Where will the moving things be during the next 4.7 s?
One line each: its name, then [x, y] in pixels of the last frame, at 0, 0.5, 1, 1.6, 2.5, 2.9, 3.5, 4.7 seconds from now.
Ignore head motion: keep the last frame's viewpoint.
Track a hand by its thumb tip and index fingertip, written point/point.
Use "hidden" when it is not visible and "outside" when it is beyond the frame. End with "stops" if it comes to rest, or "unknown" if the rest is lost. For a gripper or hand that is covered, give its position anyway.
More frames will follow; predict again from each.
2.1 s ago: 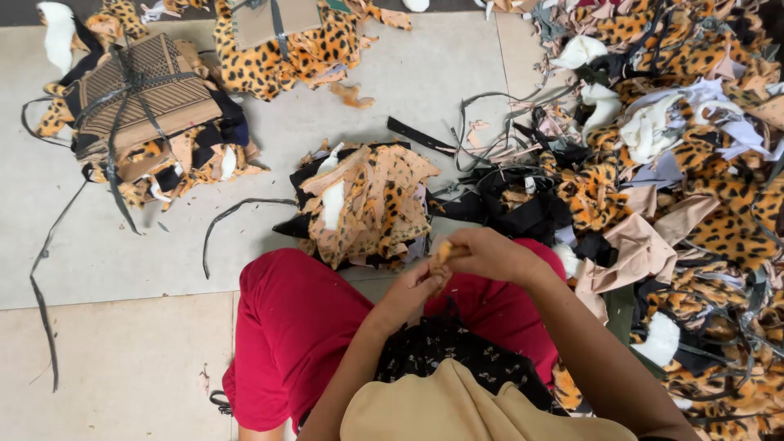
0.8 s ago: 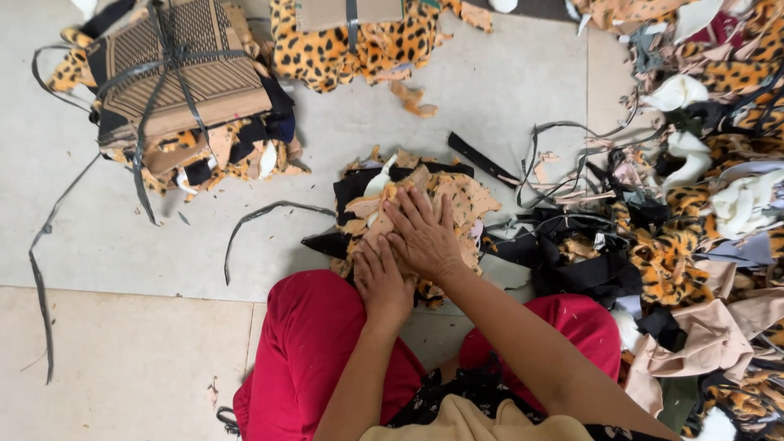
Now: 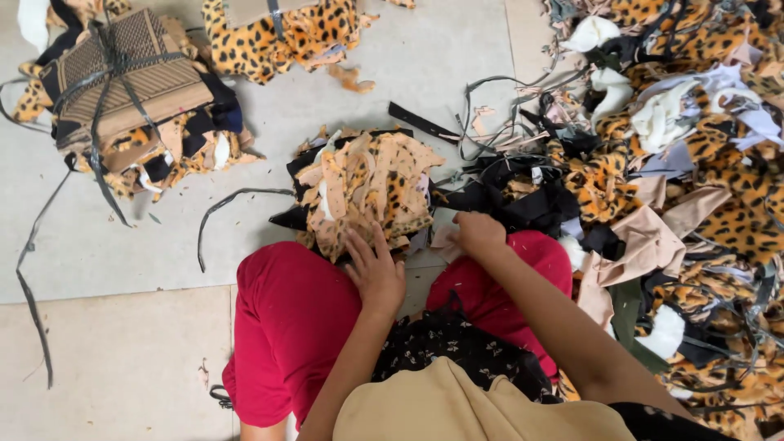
beige oval fabric piece: [446, 245] [443, 249] [432, 248] [374, 218] [376, 202] stops
left hand: [399, 265]/[373, 225] [416, 273]/[394, 235] [443, 274]/[430, 241] [388, 256]/[350, 219] [406, 254]/[373, 213] [537, 329]/[541, 272] outside/[630, 429] [626, 365]/[627, 338]
right hand: [448, 236]/[456, 223] [454, 244]/[456, 242] [444, 244]/[442, 245] [367, 183]/[367, 149] [379, 206]/[377, 169] [545, 269]/[573, 239] [605, 432]/[640, 431] outside

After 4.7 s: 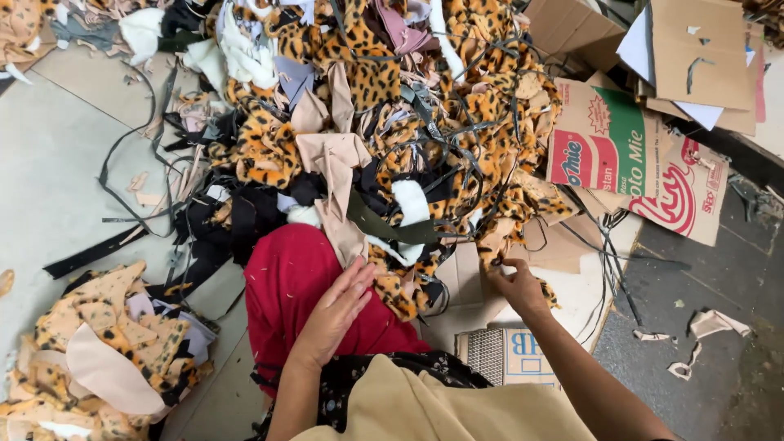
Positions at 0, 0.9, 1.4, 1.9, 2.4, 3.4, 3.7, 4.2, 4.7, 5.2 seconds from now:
brown cardboard square: [468, 284] [249, 293] [194, 321] [115, 357] [79, 377] [113, 363] stops
left hand: [362, 287]/[360, 255] [143, 351]/[186, 306] [163, 400]/[165, 374] outside [109, 419]/[23, 420] [156, 359]/[68, 363] [244, 301]/[184, 276] [137, 432]/outside [170, 360]/[96, 353] [264, 245]/[217, 198]
right hand: [489, 277]/[503, 264] [303, 252]/[307, 253] [231, 439]/[230, 428] [132, 302]/[136, 283] [29, 424]/outside [118, 372]/[56, 359] [201, 293]/[174, 265] [87, 424]/[36, 413] [108, 370]/[64, 342] [223, 206]/[207, 181]

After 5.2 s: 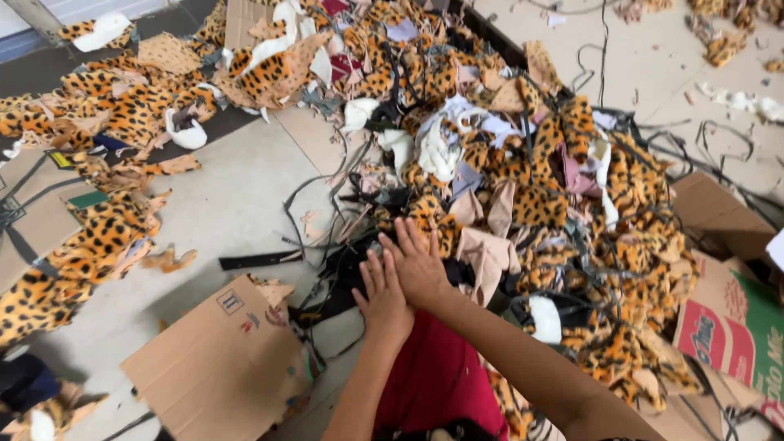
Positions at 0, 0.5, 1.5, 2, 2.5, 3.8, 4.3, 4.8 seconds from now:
white fleece piece: [397, 147] [392, 140] [363, 331] [306, 435] [307, 429] [185, 382] stops
left hand: [404, 305]/[386, 253] [412, 219]/[387, 204] [349, 386]/[337, 351] outside/[280, 413] outside/[287, 439] outside outside outside/[200, 432]
right hand: [386, 261]/[379, 236] [404, 166]/[384, 144] [379, 319]/[365, 317] outside [256, 403]/[267, 392] [270, 333]/[274, 304] [184, 424]/[146, 406] [166, 412]/[151, 383]

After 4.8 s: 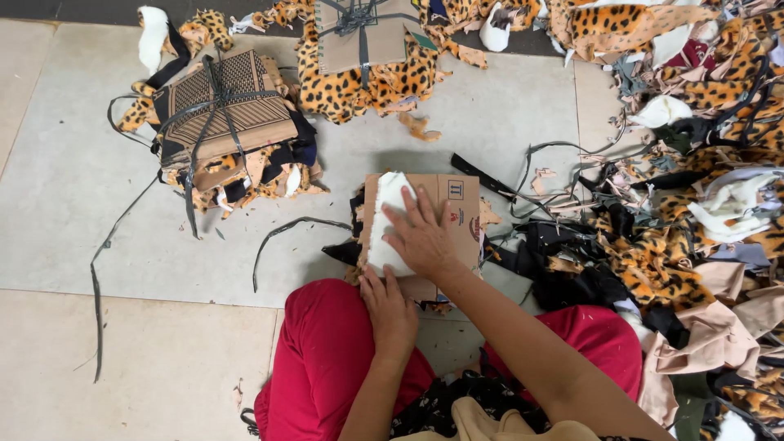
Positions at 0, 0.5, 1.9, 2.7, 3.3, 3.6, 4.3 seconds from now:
black triangular fabric piece: hidden [574, 285] [576, 268] [534, 320] [508, 346] [489, 333] [450, 225]
left hand: [407, 299]/[385, 268] [406, 300]/[384, 267] [544, 281]/[530, 249] [519, 339]/[518, 315] [498, 327]/[502, 323] [473, 327]/[481, 321] [398, 213]/[404, 205]
right hand: [384, 237]/[383, 209] [461, 222]/[484, 195] [573, 245]/[576, 246] [545, 289]/[545, 293] [501, 345]/[498, 326] [514, 355]/[506, 298] [477, 232]/[477, 222]

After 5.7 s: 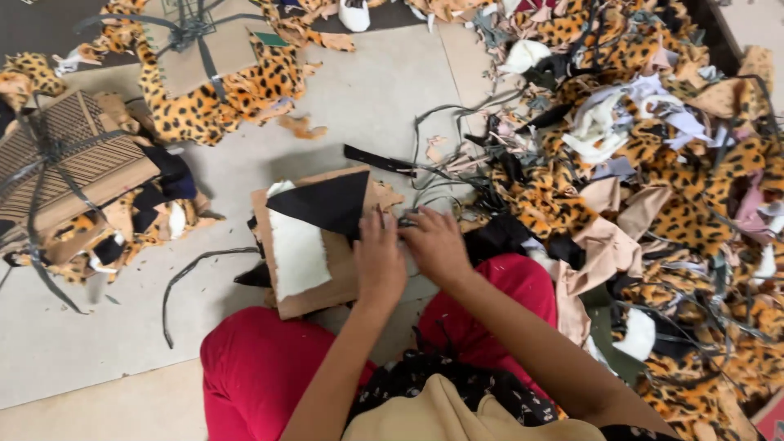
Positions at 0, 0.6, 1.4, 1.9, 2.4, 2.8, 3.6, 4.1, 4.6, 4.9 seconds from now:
wide black fabric strip: hidden [496, 216] [425, 270] [386, 276] [366, 230] [360, 220] [373, 269] [361, 230] [366, 225] [366, 225]
left hand: [395, 246]/[389, 215] [468, 260]/[456, 226] [403, 306]/[395, 266] [390, 319]/[387, 306] [380, 273]/[379, 269] [369, 267]/[368, 260] [384, 312]/[387, 299] [370, 293]/[371, 281] [472, 281]/[465, 257] [474, 283]/[470, 263]
right hand: [402, 242]/[398, 233] [498, 225]/[498, 229] [463, 239]/[443, 227] [388, 248]/[369, 239] [368, 187]/[342, 191] [360, 174]/[341, 174] [367, 224]/[358, 225] [356, 180]/[343, 172] [506, 229]/[499, 223] [502, 230]/[504, 229]

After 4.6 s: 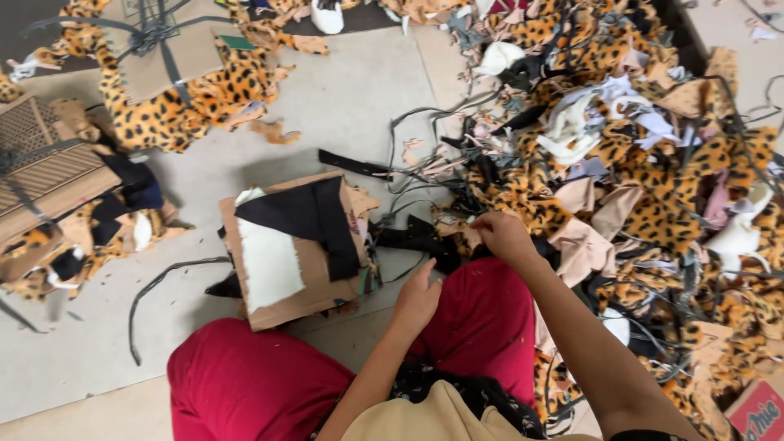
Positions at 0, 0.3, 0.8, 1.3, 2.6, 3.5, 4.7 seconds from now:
curved leopard-print scrap: [463, 233] [466, 232] [480, 259] [378, 286] [299, 223] [307, 230] [307, 230]
long tapered black fabric strip: [410, 240] [410, 240] [410, 240] [410, 240] [410, 240] [424, 237] [375, 277]
left hand: [444, 284]/[437, 260] [446, 285]/[443, 265] [464, 276]/[461, 257] [377, 323]/[375, 306] [343, 306]/[320, 276] [385, 308]/[373, 278] [368, 323]/[365, 300]
right hand: [480, 229]/[473, 224] [476, 231]/[479, 229] [475, 248]/[485, 249] [387, 259]/[391, 250] [293, 255]/[281, 224] [438, 224]/[439, 224] [379, 225]/[383, 217]

